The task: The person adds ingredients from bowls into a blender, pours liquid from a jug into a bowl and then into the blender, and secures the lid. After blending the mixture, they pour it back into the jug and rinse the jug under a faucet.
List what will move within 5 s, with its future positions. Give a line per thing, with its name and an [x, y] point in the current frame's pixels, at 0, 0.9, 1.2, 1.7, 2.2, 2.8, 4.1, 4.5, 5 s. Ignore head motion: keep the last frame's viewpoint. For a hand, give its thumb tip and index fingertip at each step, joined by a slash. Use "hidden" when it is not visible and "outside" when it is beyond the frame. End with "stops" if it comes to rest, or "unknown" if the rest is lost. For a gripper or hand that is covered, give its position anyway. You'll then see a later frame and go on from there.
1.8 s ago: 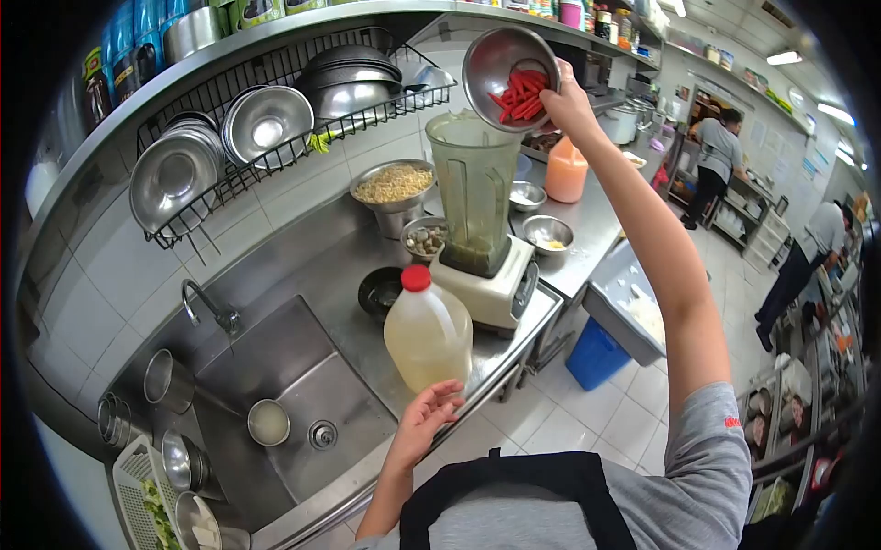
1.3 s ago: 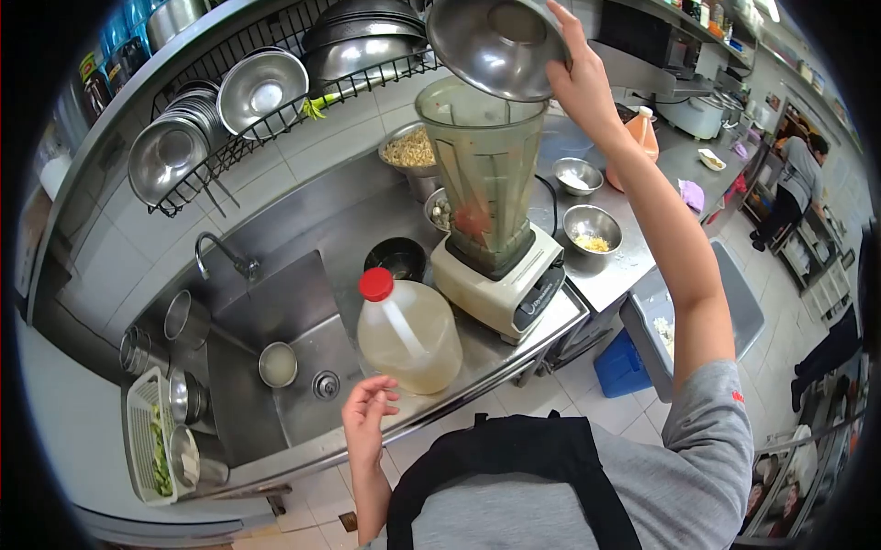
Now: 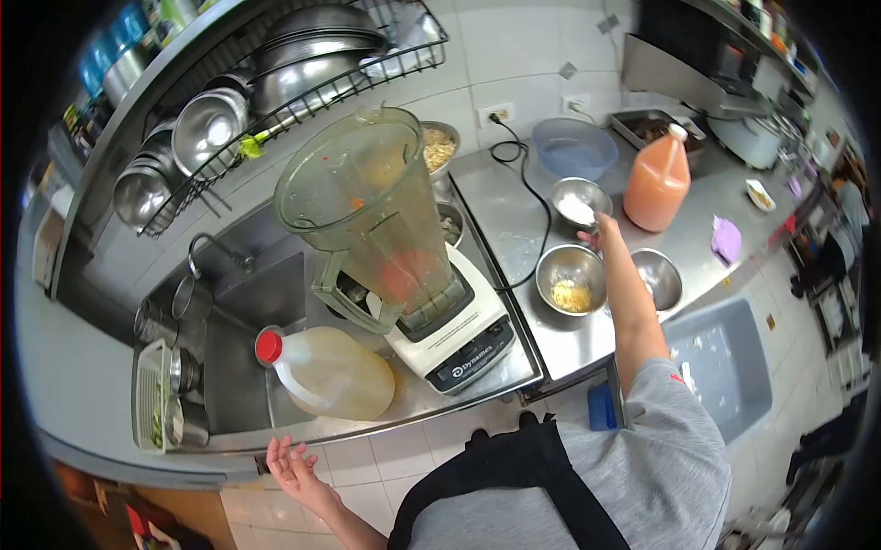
steel bowl (white powder bowl): [580, 203] [375, 49] [311, 124] [305, 144] [324, 124] [481, 369] [337, 383] stops
plastic jug of pale yellow liquid: [332, 371] [332, 371] [332, 371] [332, 371] [332, 371] [312, 375] [282, 426] [285, 417] [269, 430]
red jug cap: [268, 345] [268, 345] [268, 345] [268, 345] [268, 345] [237, 343] hidden [198, 402] [229, 392]
left hand: [293, 453]/[274, 439] [326, 474]/[303, 460] [323, 502]/[303, 489] [322, 499]/[300, 485] [300, 449]/[282, 433] [250, 366]/[266, 376] [211, 427]/[233, 415] [220, 410]/[233, 420] [222, 403]/[233, 417]
right hand: [592, 211]/[592, 215] [447, 30]/outside [374, 78]/[312, 31] [356, 100]/[287, 65] [358, 44]/outside [520, 387]/[501, 340] [204, 401]/[218, 388] [203, 429]/[197, 388] [232, 400]/[245, 384]

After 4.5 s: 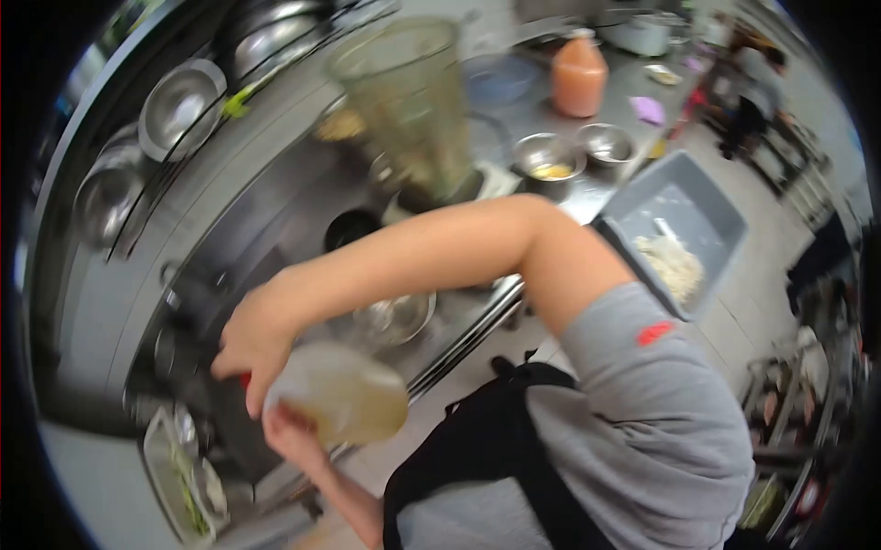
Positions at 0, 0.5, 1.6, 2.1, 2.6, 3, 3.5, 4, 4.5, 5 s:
steel bowl (white powder bowl): [394, 315] [394, 315] [394, 315] [394, 315] [394, 307] [378, 320] [387, 319] [392, 325] [414, 319] [576, 162]
plastic jug of pale yellow liquid: [337, 393] [329, 405] [370, 432] [376, 430] [373, 434] [372, 437] [370, 445] [367, 438] [335, 402] [354, 378]
red jug cap: [245, 378] [284, 342] [316, 382] [307, 364] [436, 325] [427, 322] [435, 320] [442, 322] [475, 322] [652, 180]
left hand: [267, 404]/[287, 411] [273, 375]/[290, 394] [316, 416]/[336, 430] [329, 417]/[348, 424] [337, 405]/[348, 423] [348, 376]/[351, 400] [354, 373]/[355, 398] [350, 371]/[354, 396] [267, 387]/[292, 402] [282, 378]/[308, 389]
right hand: [262, 414]/[233, 374] [287, 359]/[295, 337] [338, 375]/[328, 389] [324, 380]/[313, 372] [419, 305]/[420, 299] [411, 306]/[403, 297] [419, 304]/[417, 302] [424, 309]/[420, 308] [456, 300]/[440, 298] [628, 149]/[626, 154]

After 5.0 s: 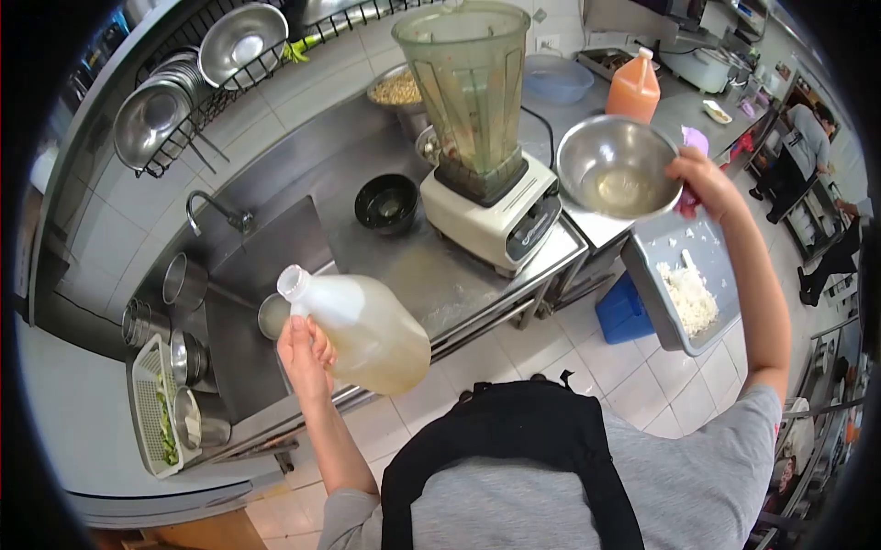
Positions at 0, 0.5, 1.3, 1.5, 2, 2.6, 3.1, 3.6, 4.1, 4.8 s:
steel bowl (white powder bowl): [618, 168] outside outside outside [601, 20] [618, 243] [618, 252] [617, 250] [613, 264] [620, 263]
red jug cap: [687, 201] outside outside outside [667, 60] [657, 278] [653, 284] [652, 283] [654, 291] [657, 292]
right hand: [669, 166]/[667, 171] outside outside outside [652, 29]/[651, 35] [654, 251]/[645, 242] [652, 257]/[643, 245] [652, 258]/[644, 244] [651, 261]/[644, 253] [655, 266]/[649, 263]

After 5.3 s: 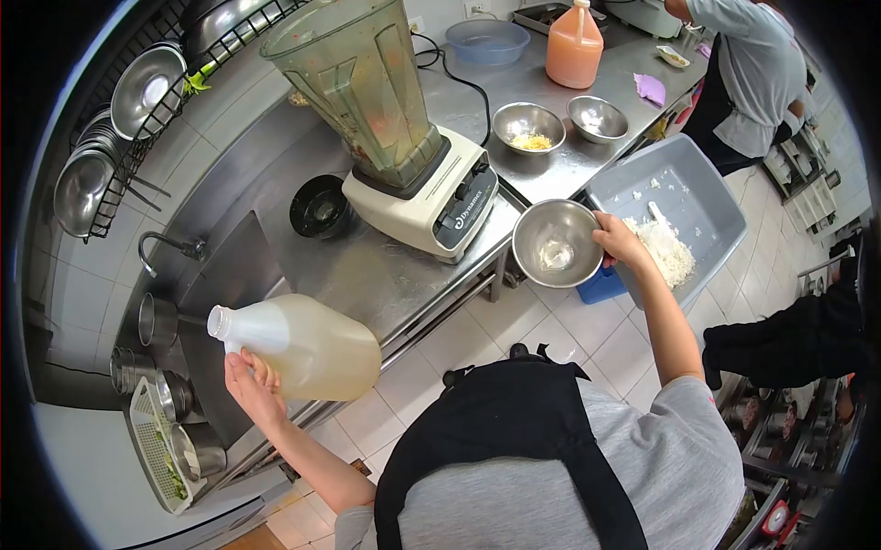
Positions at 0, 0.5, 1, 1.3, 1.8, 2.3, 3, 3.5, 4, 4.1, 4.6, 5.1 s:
steel bowl (white powder bowl): [559, 243] [554, 237] [554, 228] [556, 249] [550, 232] [551, 250] [547, 239] [549, 224] [549, 245] [547, 233] [548, 244] [547, 229]
red jug cap: [608, 260] [607, 252] [608, 244] [610, 254] [604, 246] [604, 254] [604, 247] stops
right hand: [598, 235]/[588, 229] [591, 229]/[575, 220] [596, 220]/[581, 210] [593, 231]/[578, 225] [591, 225]/[577, 215] [590, 233]/[572, 226] [587, 225]/[569, 215] [591, 220]/[574, 210] [590, 223]/[573, 214] [587, 226]/[571, 218] [588, 227]/[571, 218] [589, 223]/[574, 212]

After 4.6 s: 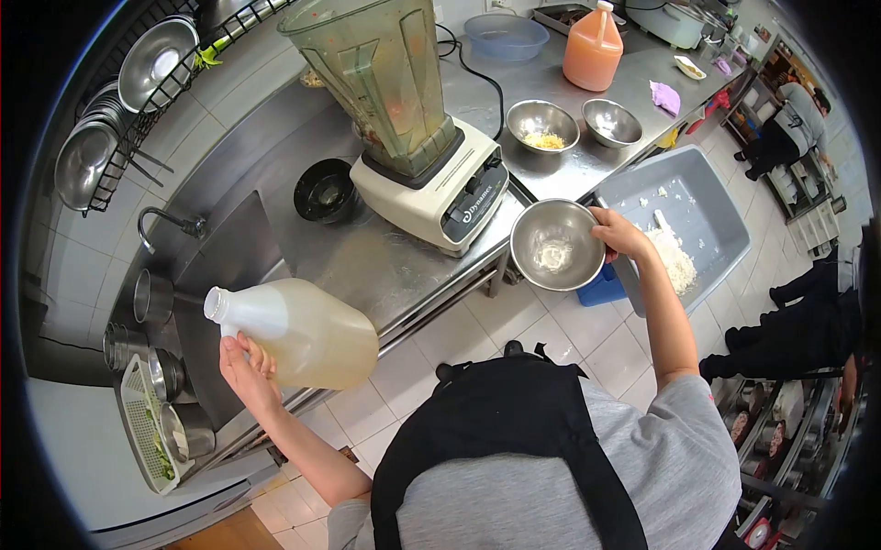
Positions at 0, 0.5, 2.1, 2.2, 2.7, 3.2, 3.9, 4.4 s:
steel bowl (white powder bowl): [557, 245] [558, 229] outside outside outside [166, 92] [287, 175] [293, 168]
plastic jug of pale yellow liquid: [300, 332] [300, 332] [285, 341] [284, 341] [284, 344] [279, 351] [257, 334] [237, 318]
red jug cap: [611, 254] [608, 251] hidden hidden hidden hidden [306, 159] [293, 174]

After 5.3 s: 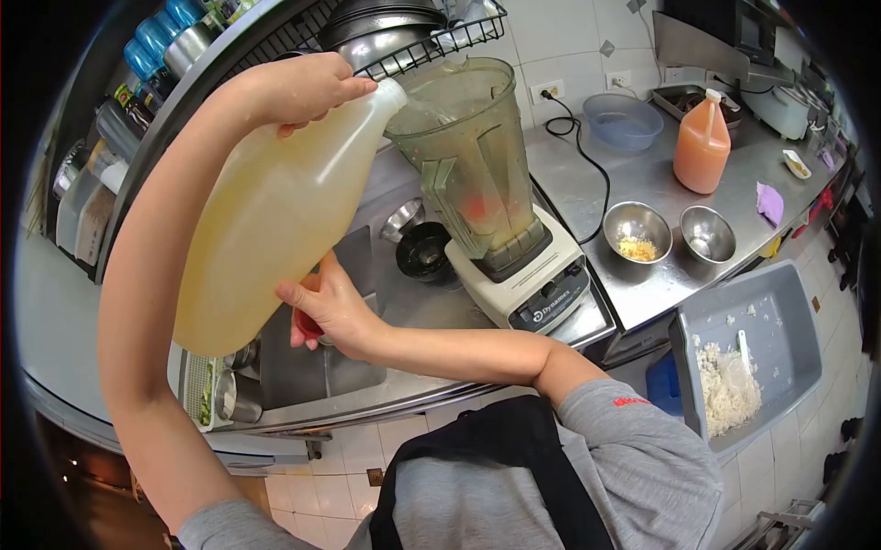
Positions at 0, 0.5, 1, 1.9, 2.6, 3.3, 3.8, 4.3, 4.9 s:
plastic jug of pale yellow liquid: [279, 213] [279, 221] [278, 230] [275, 229] [274, 235] [288, 254] [360, 316] [491, 424] [620, 415]
red jug cap: [307, 326] [301, 332] [306, 337] [305, 336] [305, 335] [348, 334] [428, 349] [539, 364] [678, 345]
left hand: [370, 85]/[326, 104] [385, 90]/[332, 105] [384, 89]/[326, 106] [385, 96]/[329, 109] [380, 93]/[324, 113] [365, 103]/[323, 129] [318, 250]/[322, 279] [505, 376]/[495, 381] [646, 365]/[620, 372]
right hand: [278, 279]/[298, 239] [276, 283]/[286, 248] [279, 288]/[286, 259] [276, 291]/[287, 253] [277, 291]/[296, 249] [315, 302]/[337, 262] [413, 351]/[425, 299] [545, 389]/[510, 331] [678, 364]/[670, 319]

